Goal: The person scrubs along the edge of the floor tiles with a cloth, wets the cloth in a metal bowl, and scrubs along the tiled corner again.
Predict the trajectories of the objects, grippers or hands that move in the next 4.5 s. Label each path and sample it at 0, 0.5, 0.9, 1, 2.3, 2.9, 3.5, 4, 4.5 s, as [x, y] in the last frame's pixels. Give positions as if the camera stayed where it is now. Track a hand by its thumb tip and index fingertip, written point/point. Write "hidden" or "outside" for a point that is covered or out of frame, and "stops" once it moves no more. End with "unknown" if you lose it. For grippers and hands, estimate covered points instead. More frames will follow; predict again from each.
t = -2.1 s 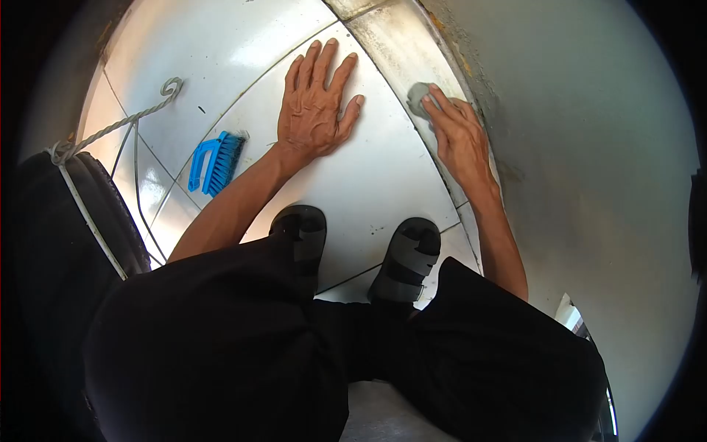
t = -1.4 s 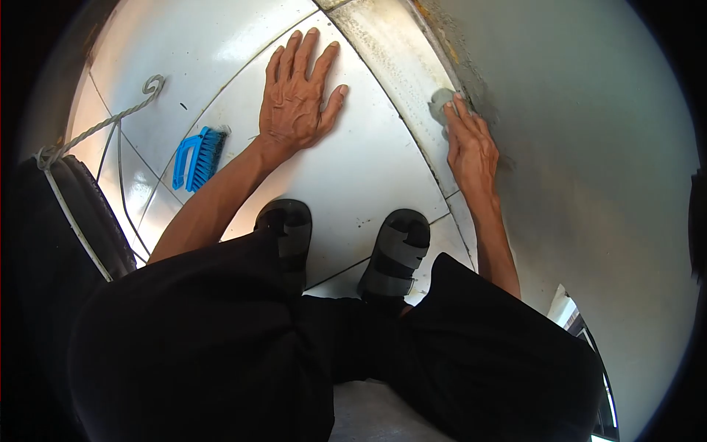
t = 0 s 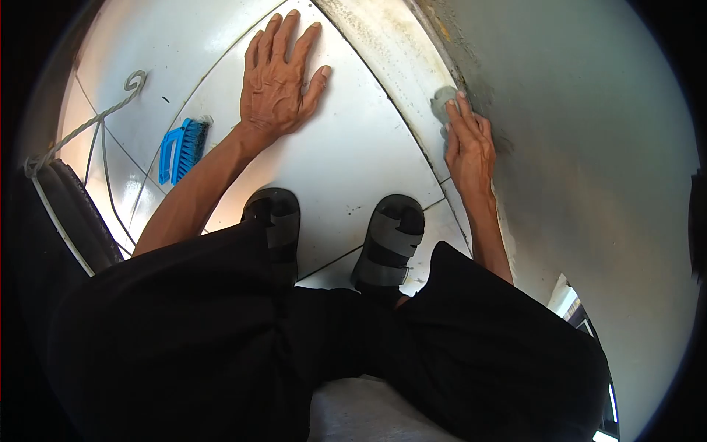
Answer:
grey-green cloth: [444, 104] [402, 36] [463, 141] [454, 119] [467, 156] [468, 157] [462, 143] [442, 92] [450, 121]
right hand: [454, 125]/[448, 100] [411, 54]/[409, 30] [465, 160]/[466, 135] [457, 140]/[458, 114] [472, 174]/[472, 152] [472, 172]/[472, 150] [468, 162]/[469, 140] [448, 112]/[450, 89] [454, 141]/[456, 118]

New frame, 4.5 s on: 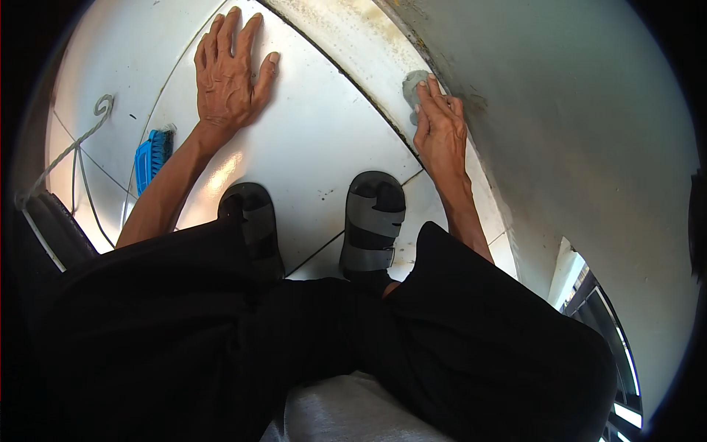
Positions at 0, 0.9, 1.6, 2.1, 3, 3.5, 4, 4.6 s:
grey-green cloth: [414, 87] [439, 112] [440, 113] [442, 124] [400, 63] [342, 7] outside outside
right hand: [423, 108]/[420, 83] [444, 132]/[444, 109] [444, 131]/[445, 108] [451, 142]/[449, 120] [411, 83]/[405, 57] [354, 27]/[350, 3] outside outside

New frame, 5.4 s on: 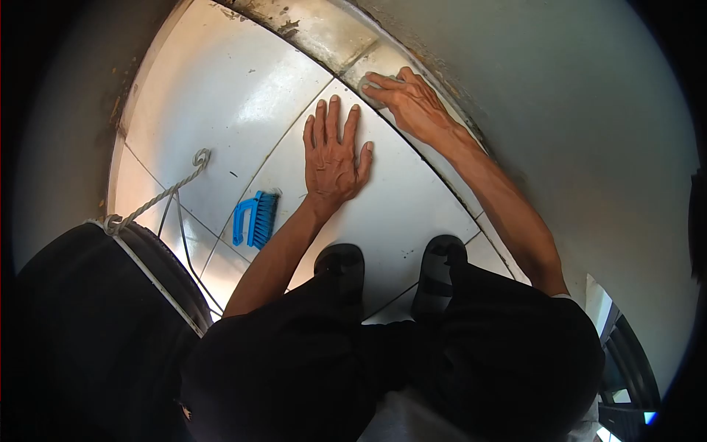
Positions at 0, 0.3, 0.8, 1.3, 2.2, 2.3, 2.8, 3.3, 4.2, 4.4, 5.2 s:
grey-green cloth: [373, 90] [421, 132] [374, 91] [367, 57] [348, 72] [370, 53] [367, 59] [363, 59] [363, 54] stops
right hand: [395, 101]/[369, 89] [437, 148]/[424, 130] [389, 99]/[374, 86] [384, 67]/[368, 50] [370, 84]/[353, 71] [388, 63]/[372, 47] [380, 65]/[370, 52] [375, 68]/[364, 58] [377, 64]/[370, 59] [382, 60]/[374, 54] [381, 61]/[376, 55]

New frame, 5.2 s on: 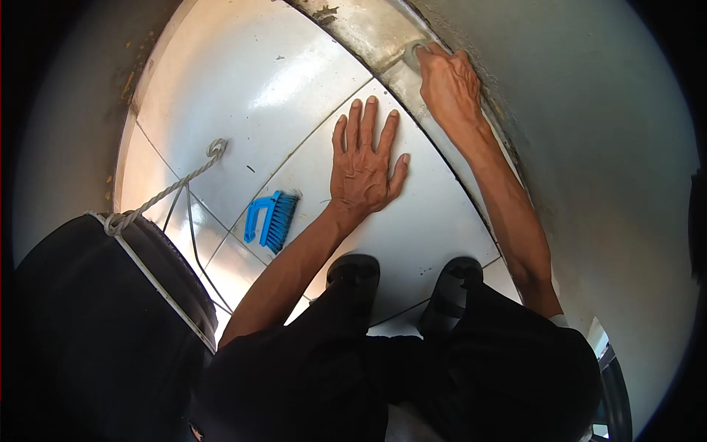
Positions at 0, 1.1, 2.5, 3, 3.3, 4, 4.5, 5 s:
grey-green cloth: [413, 54] [415, 52] [417, 54] [420, 52] [407, 58] [390, 71] [459, 157] [484, 188]
right hand: [427, 66]/[422, 58] [430, 65]/[426, 57] [432, 70]/[424, 53] [434, 66]/[427, 50] [426, 71]/[415, 55] [411, 84]/[392, 66] [476, 176]/[461, 158] [501, 210]/[487, 190]

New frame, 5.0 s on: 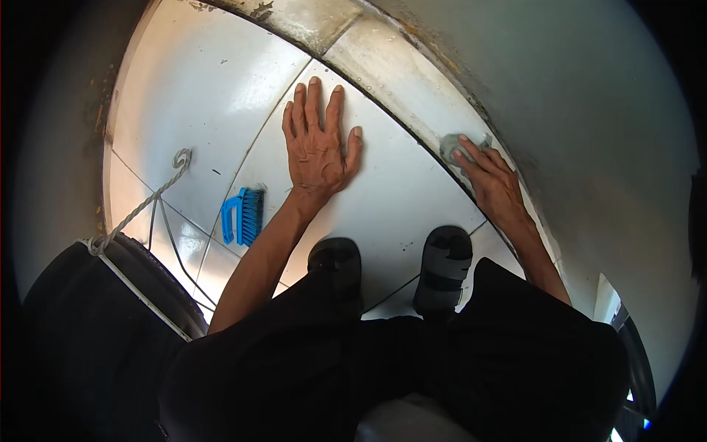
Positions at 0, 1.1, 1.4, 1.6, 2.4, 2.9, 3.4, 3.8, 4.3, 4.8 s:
grey-green cloth: [454, 149] [417, 90] [439, 100] [497, 175] [499, 174] [388, 56] [421, 84] [422, 95] [341, 17] [445, 144]
right hand: [477, 170]/[457, 150] [443, 112]/[417, 89] [456, 122]/[441, 99] [508, 192]/[498, 173] [506, 190]/[501, 170] [410, 74]/[395, 51] [441, 108]/[423, 81] [437, 121]/[425, 94] [363, 33]/[339, 11] [467, 164]/[445, 142]

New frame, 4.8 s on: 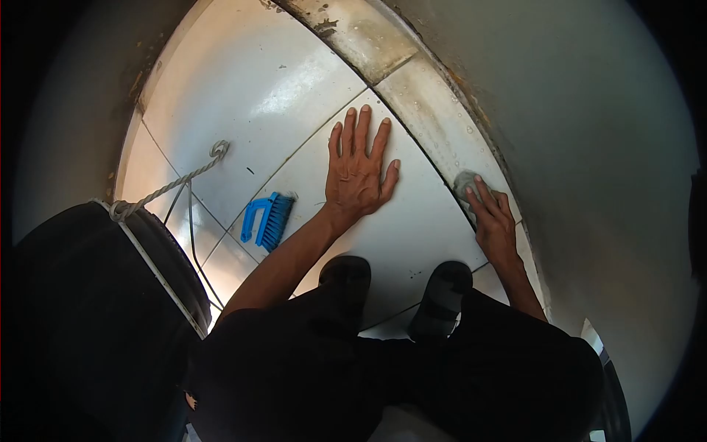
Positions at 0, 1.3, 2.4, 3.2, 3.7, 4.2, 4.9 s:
grey-green cloth: [466, 188] [484, 209] [426, 132] [445, 105] [490, 193] [470, 162] [448, 147]
right hand: [482, 209]/[467, 186] [493, 227]/[487, 210] [444, 150]/[423, 130] [454, 126]/[448, 104] [494, 210]/[488, 188] [475, 179]/[470, 156] [460, 163]/[446, 145]

